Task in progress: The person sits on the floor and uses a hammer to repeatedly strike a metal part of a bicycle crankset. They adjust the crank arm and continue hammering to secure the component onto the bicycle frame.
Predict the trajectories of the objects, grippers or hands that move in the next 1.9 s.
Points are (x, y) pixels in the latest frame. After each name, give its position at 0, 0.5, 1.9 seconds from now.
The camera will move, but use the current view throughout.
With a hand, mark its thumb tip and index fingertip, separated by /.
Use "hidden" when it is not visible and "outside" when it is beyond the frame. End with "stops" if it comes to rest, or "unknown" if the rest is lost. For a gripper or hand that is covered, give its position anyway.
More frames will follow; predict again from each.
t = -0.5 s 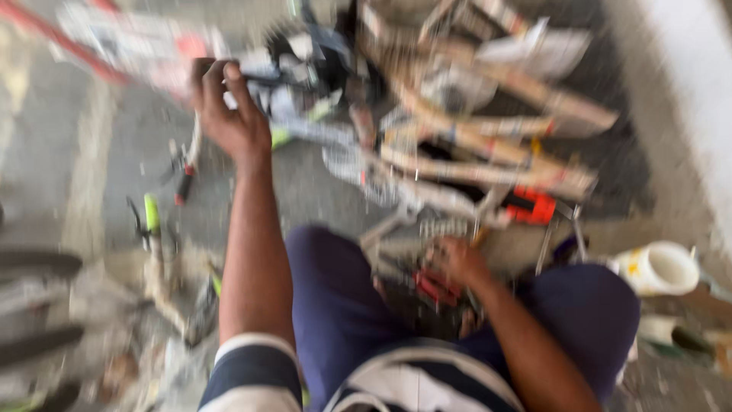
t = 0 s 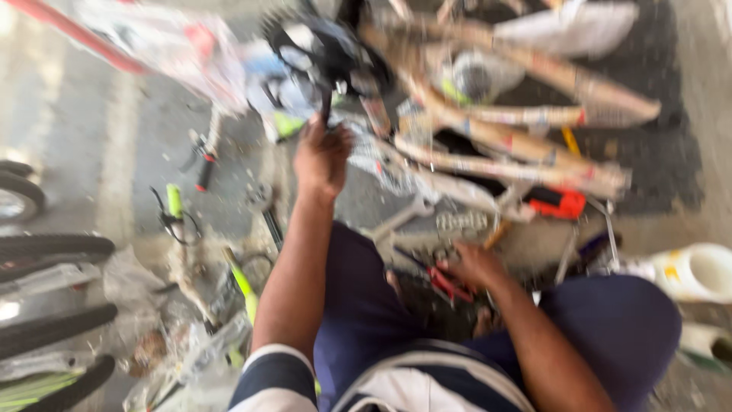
black bicycle crankset with crank arm: (327, 62) hidden (341, 96)
left hand: (310, 116)/(321, 111) (251, 101)/(224, 76) unknown
right hand: (444, 268)/(456, 246) (468, 253)/(479, 239) (617, 323)/(633, 319)

